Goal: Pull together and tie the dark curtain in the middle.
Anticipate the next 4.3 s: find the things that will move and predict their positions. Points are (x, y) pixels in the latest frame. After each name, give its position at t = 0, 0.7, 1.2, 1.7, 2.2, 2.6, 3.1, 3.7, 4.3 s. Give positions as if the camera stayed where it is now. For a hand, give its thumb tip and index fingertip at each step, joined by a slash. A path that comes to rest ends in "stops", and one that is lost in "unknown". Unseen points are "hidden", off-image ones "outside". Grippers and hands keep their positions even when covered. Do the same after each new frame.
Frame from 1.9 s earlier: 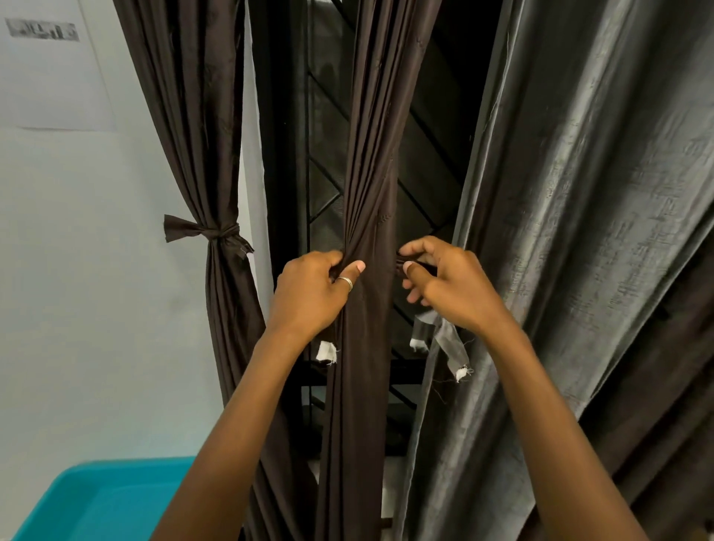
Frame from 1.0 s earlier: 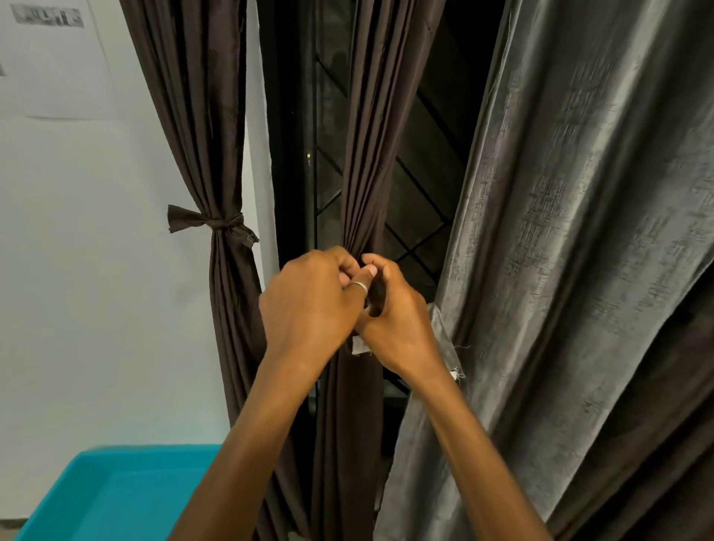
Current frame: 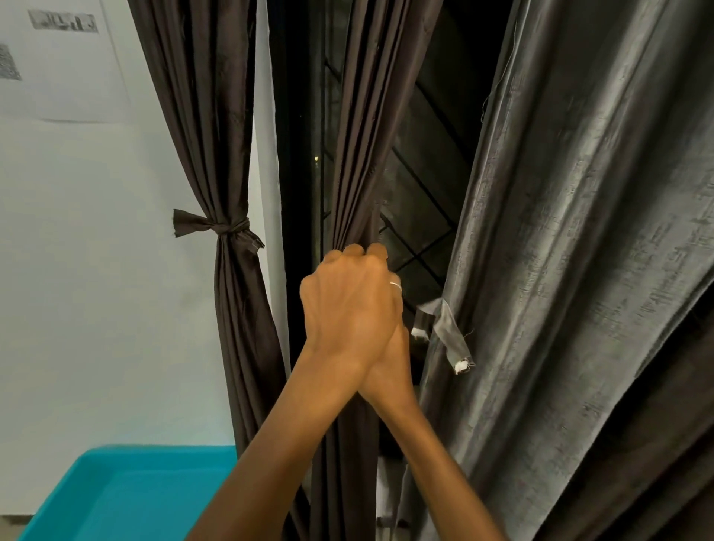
dark brown curtain: (357, 223) (350, 216) (344, 211) (346, 215) (339, 218) (339, 218) (348, 215) (364, 226) (379, 235)
brown fabric tieback: (372, 284) (360, 273) (348, 263) (342, 267) (341, 270) (341, 267) (348, 273) (367, 280) (374, 282)
left hand: (380, 256)/(379, 248) (345, 273)/(351, 278) (332, 268)/(343, 268) (326, 261)/(331, 264) (324, 256)/(330, 247) (318, 255)/(323, 243) (333, 255)/(342, 249) (347, 272)/(346, 256) (346, 281)/(334, 264)
right hand: (344, 316)/(348, 312) (373, 280)/(371, 273) (353, 247)/(361, 233) (351, 263)/(334, 248) (336, 284)/(338, 273) (351, 279)/(357, 240) (323, 317)/(339, 242) (380, 289)/(377, 285) (406, 287)/(407, 281)

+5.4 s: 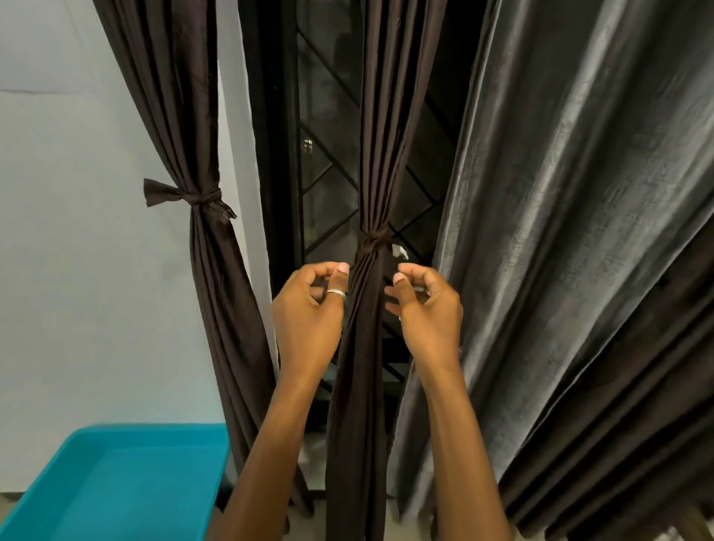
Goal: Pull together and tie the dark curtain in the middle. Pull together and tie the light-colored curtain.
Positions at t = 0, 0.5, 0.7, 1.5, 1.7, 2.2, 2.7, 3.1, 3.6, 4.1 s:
light gray curtain: (552, 212) (552, 212) (552, 212) (523, 226) (518, 219) (551, 214) (599, 241) (560, 237) (586, 231) (595, 225)
gray fabric tieback: (432, 299) (432, 299) (432, 299) (414, 285) (416, 290) (437, 337) (463, 397) (430, 398) (467, 392) (473, 394)
left hand: (340, 265)/(343, 264) (416, 318)/(418, 313) (428, 324)/(430, 317) (396, 321)/(397, 315) (396, 314)/(401, 307) (461, 301)/(444, 317) (449, 317)/(450, 345) (416, 315)/(417, 348) (466, 315)/(464, 330) (499, 311)/(481, 338)
right hand: (402, 276)/(399, 266) (452, 336)/(446, 328) (458, 345)/(454, 337) (416, 276)/(432, 269) (419, 292)/(426, 301) (439, 331)/(432, 326) (505, 322)/(502, 313) (504, 282)/(520, 298) (488, 328)/(485, 323) (475, 331)/(469, 318)

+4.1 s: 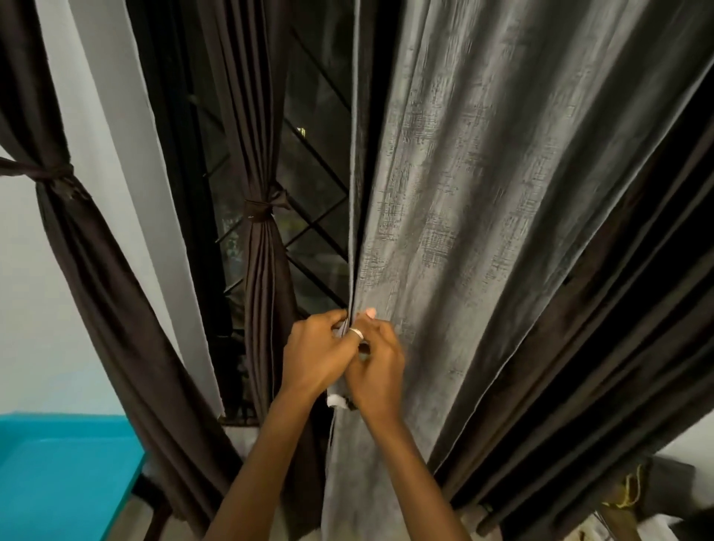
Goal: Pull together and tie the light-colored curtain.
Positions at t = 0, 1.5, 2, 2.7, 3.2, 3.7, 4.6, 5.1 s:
light gray curtain: (452, 223) (457, 232) (460, 232) (459, 233) (458, 240) (494, 246) (514, 258) (479, 253)
gray fabric tieback: (338, 397) (358, 401) (350, 406) (360, 394) (352, 391) (395, 403) (392, 403) (401, 403)
left hand: (368, 311)/(355, 339) (370, 315)/(357, 348) (388, 316)/(359, 348) (369, 314)/(351, 349) (361, 310)/(349, 343) (394, 319)/(393, 342) (399, 319)/(383, 350) (405, 320)/(390, 353)
right hand: (351, 331)/(348, 317) (383, 342)/(381, 346) (369, 339)/(368, 339) (452, 304)/(481, 290) (472, 322)/(484, 342) (401, 332)/(396, 326) (495, 331)/(546, 333) (458, 346)/(462, 339)

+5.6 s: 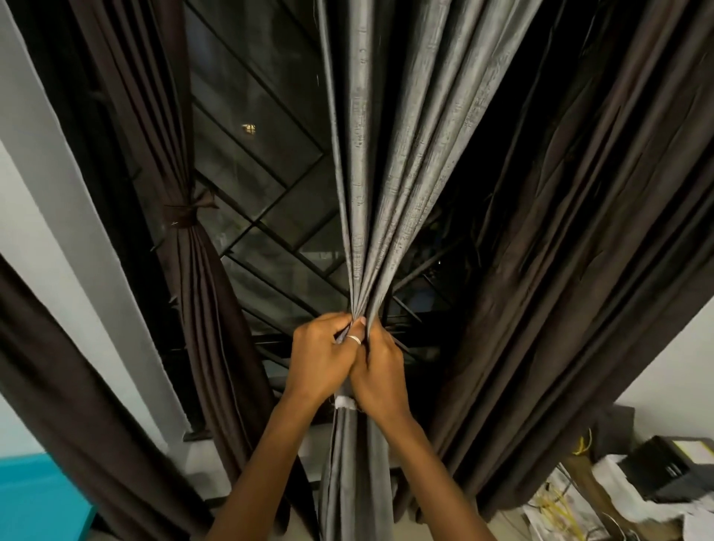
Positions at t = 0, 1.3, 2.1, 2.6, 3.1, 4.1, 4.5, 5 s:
light gray curtain: (379, 234) (391, 232) (376, 235) (375, 238) (349, 232) (350, 230) (342, 235) (342, 236)
gray fabric tieback: (346, 399) (314, 400) (346, 392) (328, 406) (329, 395) (376, 309) (347, 330) (335, 338)
left hand: (359, 319)/(360, 336) (357, 320)/(356, 319) (352, 303)/(336, 330) (369, 313)/(373, 328) (360, 288)/(351, 321) (358, 295)/(333, 321) (350, 290)/(320, 317) (346, 290)/(324, 315)
right hand: (356, 333)/(358, 310) (377, 324)/(370, 292) (379, 322)/(390, 325) (329, 346)/(361, 303) (366, 348)/(356, 299) (377, 305)/(371, 294) (368, 326)/(355, 308) (318, 362)/(346, 297)

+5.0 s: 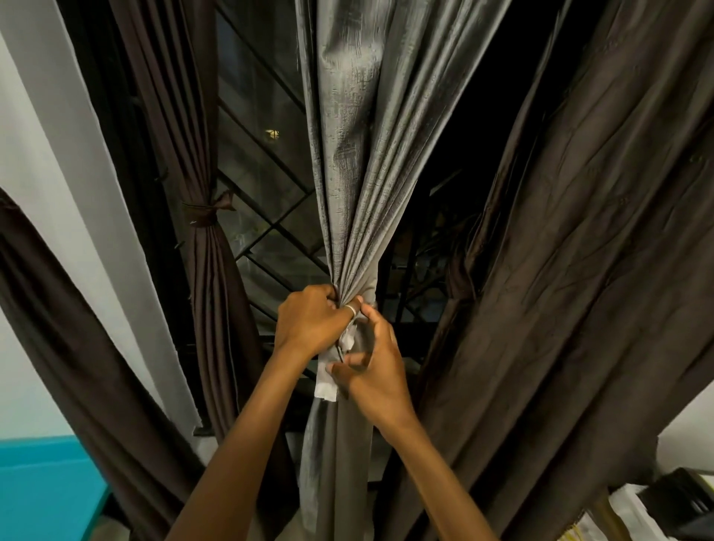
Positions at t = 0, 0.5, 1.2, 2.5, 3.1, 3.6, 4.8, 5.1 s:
light gray curtain: (358, 240) (352, 244) (342, 239) (342, 246) (345, 244) (338, 243) (361, 247) (368, 256)
gray fabric tieback: (346, 340) (352, 339) (342, 381) (339, 327) (336, 309) (332, 312) (352, 312) (351, 317)
left hand: (359, 294)/(337, 317) (351, 325)/(342, 310) (334, 322)/(333, 324) (328, 325)/(336, 319) (327, 317)/(339, 320) (332, 307)/(334, 312) (348, 298)/(352, 299) (351, 304)/(353, 310)
right hand: (328, 363)/(359, 300) (330, 362)/(350, 303) (337, 360)/(364, 303) (355, 338)/(345, 331) (342, 298)/(352, 283) (337, 319)/(335, 298) (352, 322)/(361, 305) (363, 325)/(368, 310)

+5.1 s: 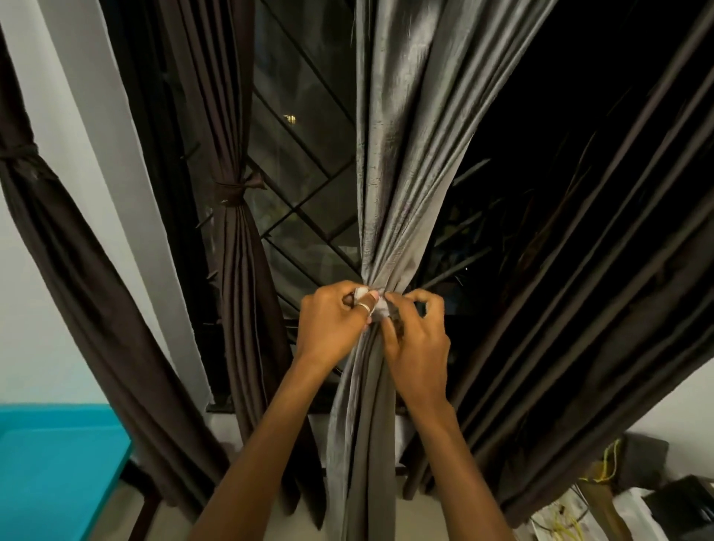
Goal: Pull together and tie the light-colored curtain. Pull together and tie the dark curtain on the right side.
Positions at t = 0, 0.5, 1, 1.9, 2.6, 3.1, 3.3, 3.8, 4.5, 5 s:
light gray curtain: (394, 243) (398, 243) (404, 243) (414, 253) (408, 266) (405, 262) (407, 261) (411, 243) stops
wide dark brown curtain: (597, 251) (597, 251) (597, 251) (597, 251) (597, 251) (597, 251) (597, 251) (597, 251) (597, 251) (614, 231)
gray fabric tieback: (374, 303) (389, 308) (392, 306) (399, 317) (399, 309) (407, 287) stops
left hand: (373, 291)/(375, 297) (380, 303)/(378, 294) (369, 303)/(365, 293) (401, 321)/(399, 315) (387, 331)/(378, 303) (385, 322)/(380, 310) (390, 321)/(383, 308) (426, 318)/(405, 306) (539, 308)/(531, 292) (591, 269)/(541, 249)
right hand: (384, 312)/(390, 297) (409, 317)/(407, 304) (436, 305)/(430, 296) (381, 323)/(413, 288) (397, 330)/(406, 298) (400, 323)/(398, 303) (406, 323)/(403, 302) (468, 325)/(468, 310) (564, 216)/(586, 198) (541, 293)/(528, 292)

